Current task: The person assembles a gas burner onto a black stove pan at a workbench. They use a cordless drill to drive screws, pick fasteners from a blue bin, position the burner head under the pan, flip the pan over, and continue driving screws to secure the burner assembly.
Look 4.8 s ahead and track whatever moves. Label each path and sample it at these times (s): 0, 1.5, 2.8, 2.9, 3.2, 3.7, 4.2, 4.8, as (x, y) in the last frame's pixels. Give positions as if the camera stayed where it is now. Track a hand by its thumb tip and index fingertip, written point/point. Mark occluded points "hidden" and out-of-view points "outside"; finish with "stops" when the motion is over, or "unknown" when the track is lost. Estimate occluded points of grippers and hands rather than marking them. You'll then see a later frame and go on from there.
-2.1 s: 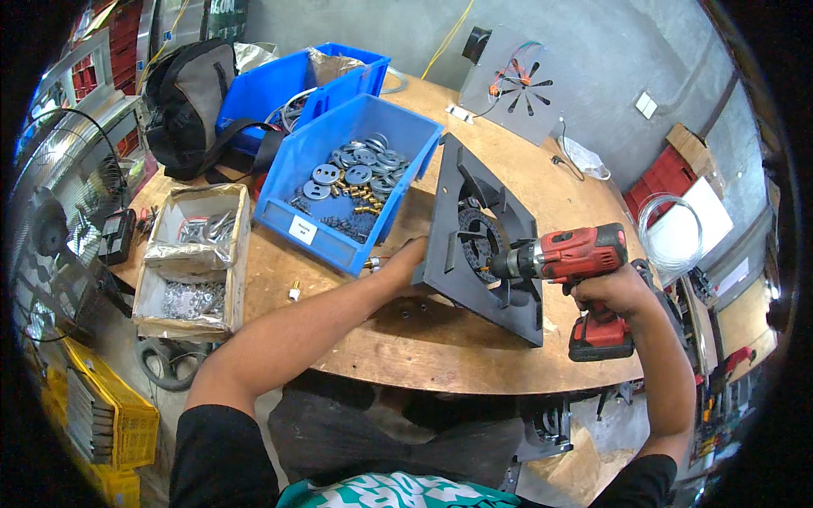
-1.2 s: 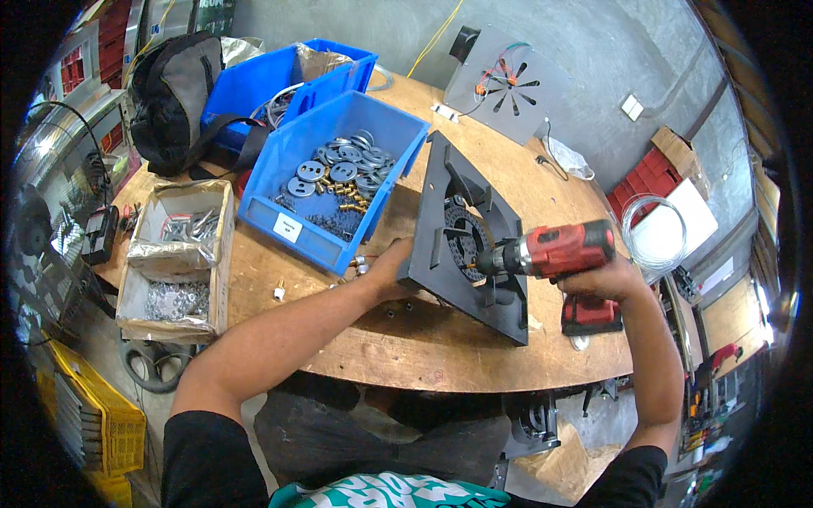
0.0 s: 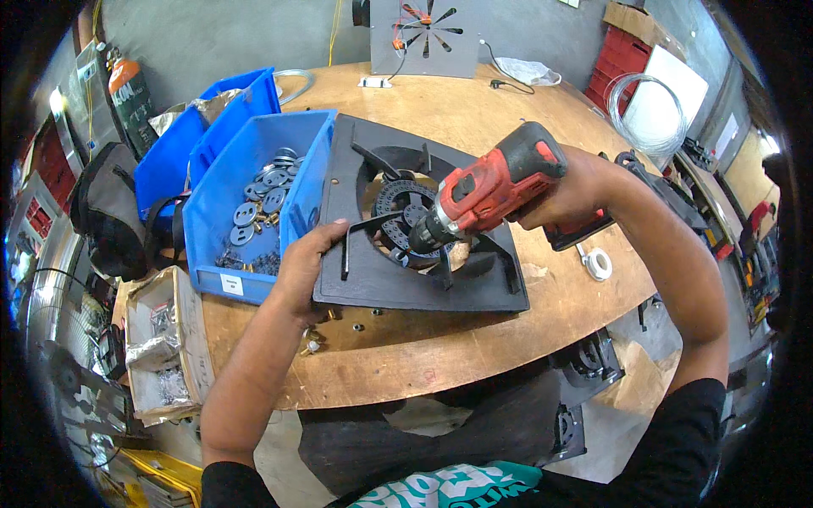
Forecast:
black stove pan with burner: (417, 218) (420, 216) (416, 223) (417, 224) (396, 222) hidden hidden hidden
red and black cordless drill: (498, 188) (491, 123) (477, 121) (477, 120) (473, 119) (472, 119) (477, 120) (481, 119)
left hand: (340, 221)/(363, 233) (340, 138)/(382, 151) (334, 340)/(327, 321) (337, 343)/(330, 324) (323, 317)/(318, 290) unknown
right hand: (528, 228)/(501, 198) (501, 154)/(485, 144) (496, 155)/(482, 140) (496, 156)/(482, 142) (491, 156)/(478, 143) (487, 157)/(474, 143) (494, 157)/(481, 143) (492, 155)/(481, 141)

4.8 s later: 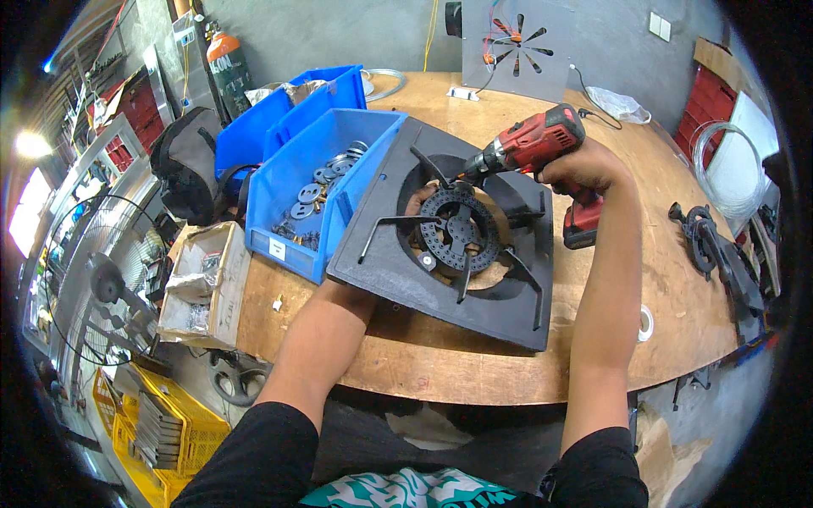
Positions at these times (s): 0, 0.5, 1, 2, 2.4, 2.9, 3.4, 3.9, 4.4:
black stove pan with burner: hidden hidden hidden hidden (456, 231) (467, 229) (472, 229) (468, 230) (481, 233)
red and black cordless drill: (540, 141) (539, 139) (538, 137) (539, 137) (536, 142) (534, 129) (532, 121) (533, 133) (613, 137)
right hand: (546, 180)/(539, 165) (543, 179)/(539, 164) (543, 180)/(536, 163) (543, 178)/(536, 162) (541, 180)/(536, 166) (548, 165)/(543, 154) (546, 157)/(538, 142) (549, 168)/(543, 156) (618, 181)/(618, 171)

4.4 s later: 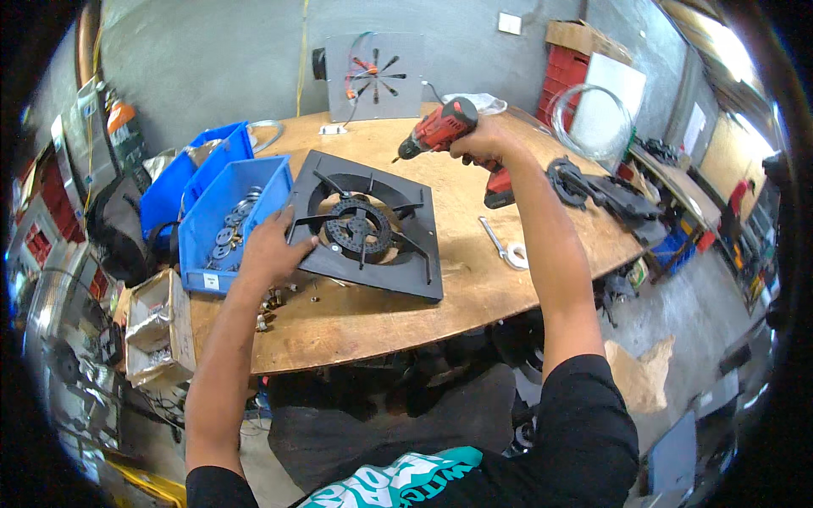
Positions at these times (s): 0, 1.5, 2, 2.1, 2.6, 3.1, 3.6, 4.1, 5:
black stove pan with burner: (362, 227) hidden hidden (470, 227) (404, 207) (382, 221) (379, 219) (378, 217) (373, 222)
red and black cordless drill: (445, 128) hidden hidden hidden (499, 222) (507, 221) (511, 219) (528, 178) (384, 147)
left hand: (313, 241)/(287, 209) (394, 254)/(392, 221) (425, 274)/(429, 232) (412, 275)/(423, 229) (348, 260)/(385, 220) (296, 208)/(311, 189) (321, 300)/(315, 297) (356, 234)/(365, 241) (344, 243)/(354, 243)

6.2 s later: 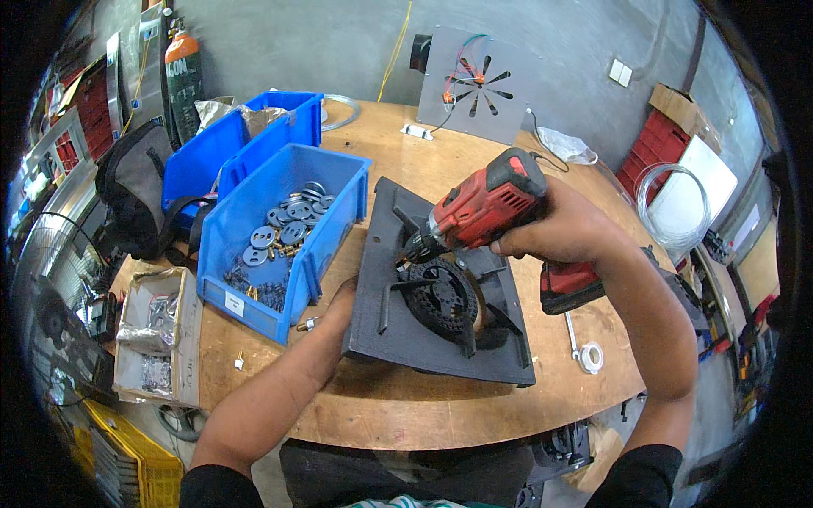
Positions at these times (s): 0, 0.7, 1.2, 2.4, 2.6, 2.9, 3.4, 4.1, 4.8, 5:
black stove pan with burner: (440, 292) (439, 291) hidden (448, 288) (451, 286) (450, 287) (444, 291) (443, 290) (440, 300) (429, 306)
red and black cordless drill: (489, 206) (492, 206) (494, 199) (489, 185) (492, 185) (493, 183) (485, 177) (459, 176) (475, 174) (469, 172)
right hand: (499, 250)/(491, 210) (503, 252)/(493, 209) (506, 246)/(499, 209) (499, 227)/(497, 211) (500, 228)/(499, 214) (501, 228)/(498, 212) (490, 230)/(490, 210) (478, 230)/(473, 222) (487, 224)/(485, 212) (490, 214)/(481, 204)

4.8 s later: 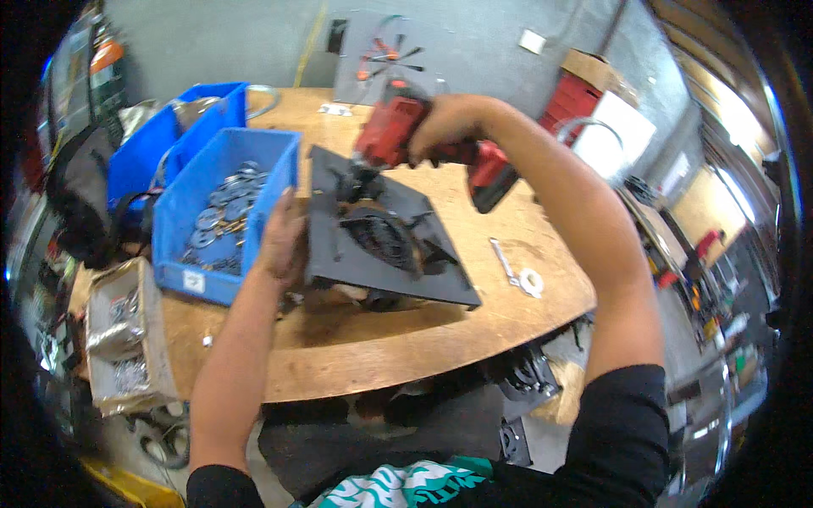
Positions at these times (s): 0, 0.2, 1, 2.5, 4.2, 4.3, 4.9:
black stove pan with burner: (381, 235) (377, 235) (377, 235) (404, 244) (385, 230) (385, 229) (385, 238)
red and black cordless drill: (396, 127) (388, 127) (399, 128) (508, 261) stops
left hand: (300, 193)/(323, 196) (328, 199)/(353, 220) (334, 212)/(352, 227) (355, 306)/(360, 266) (232, 233)/(225, 228) (232, 233)/(224, 231) (223, 235)/(218, 223)
right hand: (412, 165)/(408, 158) (413, 157)/(404, 152) (423, 159)/(415, 150) (489, 294)/(496, 263) (464, 298)/(466, 277) (464, 299)/(465, 279) (458, 302)/(462, 278)

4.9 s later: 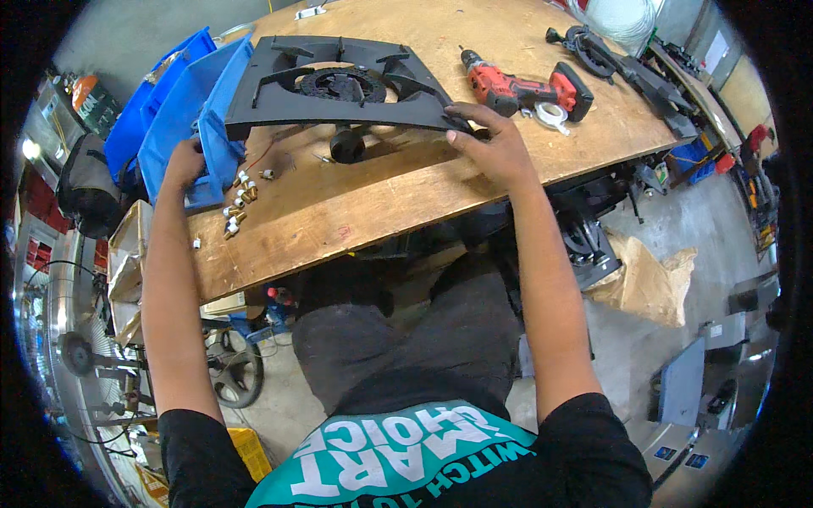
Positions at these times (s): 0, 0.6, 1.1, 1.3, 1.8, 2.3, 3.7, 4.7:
black stove pan with burner: (340, 86) (344, 88) (347, 85) (355, 82) (356, 80) (350, 87) (340, 90) (340, 91)
left hand: (212, 153)/(208, 147) (199, 142)/(193, 135) (207, 131)/(202, 133) (208, 133)/(203, 133) (219, 137)/(218, 127) (217, 129)/(209, 125) (330, 165)/(337, 130) (331, 166)/(336, 133)
right hand: (449, 138)/(451, 112) (449, 136)/(450, 112) (465, 133)/(462, 111) (470, 133)/(466, 113) (472, 121)/(471, 107) (473, 125)/(468, 112) (388, 177)/(381, 147) (381, 165)/(373, 142)

